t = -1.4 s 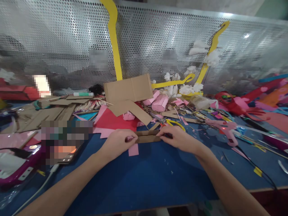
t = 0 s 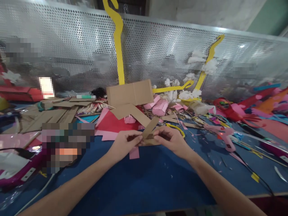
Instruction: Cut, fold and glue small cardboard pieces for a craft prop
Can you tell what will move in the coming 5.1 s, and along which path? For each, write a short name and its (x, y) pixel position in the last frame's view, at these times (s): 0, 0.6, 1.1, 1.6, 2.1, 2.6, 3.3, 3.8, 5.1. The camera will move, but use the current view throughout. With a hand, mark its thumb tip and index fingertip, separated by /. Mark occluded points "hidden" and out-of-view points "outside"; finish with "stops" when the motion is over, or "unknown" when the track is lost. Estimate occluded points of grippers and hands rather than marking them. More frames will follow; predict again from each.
narrow cardboard strip: (150, 128) (146, 136) (146, 136) (147, 136) (147, 137) (147, 137) (143, 128) (147, 130) (146, 138)
left hand: (144, 138)/(146, 139) (139, 132)/(139, 125) (139, 141)/(141, 142) (137, 141)/(141, 141) (138, 141)/(142, 141) (137, 141)/(142, 142) (144, 137)/(140, 139) (137, 133)/(137, 128) (135, 137)/(135, 141)
right hand: (154, 138)/(154, 137) (154, 139)/(152, 141) (159, 140)/(155, 141) (161, 140)/(156, 142) (161, 140)/(156, 142) (161, 141)/(157, 142) (151, 143)/(149, 138) (160, 134)/(156, 133) (159, 135)/(157, 138)

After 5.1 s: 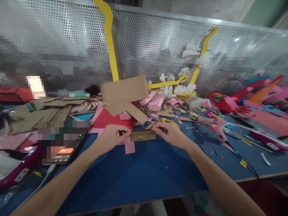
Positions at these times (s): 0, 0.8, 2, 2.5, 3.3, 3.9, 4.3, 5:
narrow cardboard strip: (142, 133) (133, 121) (131, 122) (135, 126) (143, 131) (128, 118) (135, 131) (140, 132)
cardboard offcut strip: hidden hidden hidden (153, 109) (157, 109) (140, 131) (141, 132) (146, 131)
left hand: (130, 132)/(131, 136) (122, 123)/(123, 124) (121, 122)/(122, 124) (125, 125)/(126, 128) (131, 136)/(132, 140) (117, 118)/(118, 119) (132, 136)/(133, 139) (132, 136)/(132, 139)
right hand: (154, 130)/(152, 132) (166, 115)/(164, 113) (167, 113)/(163, 111) (162, 111)/(161, 111) (165, 114)/(162, 109) (151, 135)/(150, 135) (148, 137)/(147, 137) (154, 132)/(151, 134)

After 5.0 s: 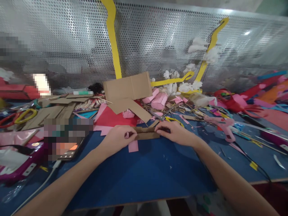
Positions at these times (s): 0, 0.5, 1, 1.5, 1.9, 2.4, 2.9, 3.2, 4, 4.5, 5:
narrow cardboard strip: (143, 130) (142, 131) (145, 130) (143, 132) (137, 131) (137, 131) (135, 130) (135, 130) (126, 121) (144, 124) (145, 123)
wide cardboard strip: (148, 136) (148, 136) (147, 135) (145, 134) (125, 134) (132, 136) (144, 134) (156, 129) (148, 135) (151, 135) (151, 135)
cardboard offcut strip: (150, 130) (151, 129) (157, 114) (159, 113) (163, 116) stops
left hand: (135, 134)/(136, 138) (133, 128)/(135, 127) (137, 138)/(138, 125) (135, 133)/(136, 132) (127, 120)/(129, 122) (135, 126)/(137, 125) (137, 128)/(135, 130) (129, 130)/(132, 128) (122, 122)/(122, 123) (135, 126)/(137, 125) (138, 128)/(137, 125)
right hand: (158, 131)/(155, 132) (160, 126)/(158, 126) (167, 116)/(165, 114) (171, 116)/(168, 114) (179, 112)/(177, 111) (172, 115)/(171, 116) (147, 134)/(146, 136) (157, 126)/(154, 123) (153, 128)/(149, 126) (155, 125)/(152, 119) (168, 118)/(164, 109)

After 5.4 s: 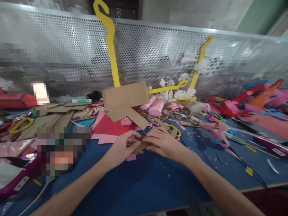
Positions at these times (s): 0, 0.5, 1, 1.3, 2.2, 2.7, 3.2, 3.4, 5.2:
cardboard offcut strip: (161, 124) (158, 122) (163, 119) (170, 134) hidden hidden hidden hidden hidden
short cardboard strip: (174, 133) (174, 133) (174, 133) (172, 141) hidden hidden hidden hidden hidden
L-shaped cardboard sheet: (127, 113) (127, 113) (127, 113) (127, 113) (127, 113) (127, 112) (123, 107) (123, 114) (119, 95)
red and yellow scissors: (170, 129) (170, 129) (170, 129) (170, 129) (170, 129) (170, 129) (159, 130) (160, 129) (122, 135)
left hand: (142, 141)/(140, 138) (137, 135)/(138, 135) (134, 135)/(135, 136) (134, 136)/(136, 137) (126, 130)/(126, 129) (115, 118)/(113, 127) (102, 117)/(101, 118) (102, 118)/(101, 118) (93, 106)/(93, 104)
right hand: (148, 147)/(142, 141) (164, 126)/(165, 127) (172, 123)/(169, 120) (178, 140)/(172, 130) (164, 111)/(164, 109) (145, 127)/(144, 120) (163, 127)/(165, 127) (168, 133)/(167, 130) (146, 147)/(144, 145)

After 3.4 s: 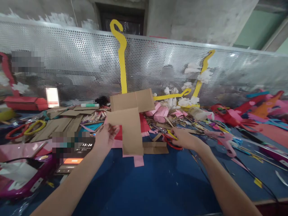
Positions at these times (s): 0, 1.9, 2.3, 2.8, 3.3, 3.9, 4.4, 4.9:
L-shaped cardboard sheet: (130, 120) (129, 102) stops
red and yellow scissors: (169, 136) (147, 141) (145, 140) (145, 140) (146, 140) (144, 139) stops
left hand: (111, 123)/(110, 123) (107, 112)/(106, 110) (108, 112)/(107, 110) (107, 113)/(107, 112) (109, 112)/(108, 113) (108, 112)/(108, 111) (108, 113)/(105, 114) (107, 112)/(105, 112)
right hand: (173, 140)/(172, 137) (157, 153)/(154, 151) (154, 149)/(150, 150) (153, 149)/(150, 148) (153, 148)/(151, 149) stops

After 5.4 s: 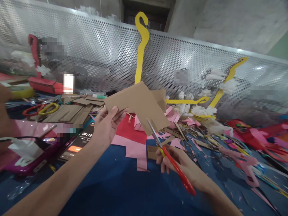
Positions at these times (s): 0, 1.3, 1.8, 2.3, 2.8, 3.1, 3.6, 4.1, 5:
L-shaped cardboard sheet: (140, 100) (139, 100) (140, 100) (139, 99) (137, 98) (138, 96) (141, 102) (142, 101) (147, 103)
red and yellow scissors: (162, 148) (163, 148) (162, 148) (162, 149) (162, 148) (159, 149) (154, 152) (151, 153) (153, 157)
left hand: (118, 106)/(117, 104) (118, 107)/(116, 105) (120, 108)/(118, 105) (118, 107)/(117, 105) (117, 105)/(117, 108) (141, 124)/(141, 132) (142, 128)/(137, 139) (141, 127)/(138, 138) (148, 135)/(142, 149)
right hand: (160, 157)/(158, 157) (160, 157)/(157, 156) (159, 158)/(157, 157) (159, 162)/(158, 159) (159, 160)/(159, 157) (154, 167)/(156, 159) (156, 171)/(148, 158) (150, 168)/(145, 163) (152, 177)/(144, 159)

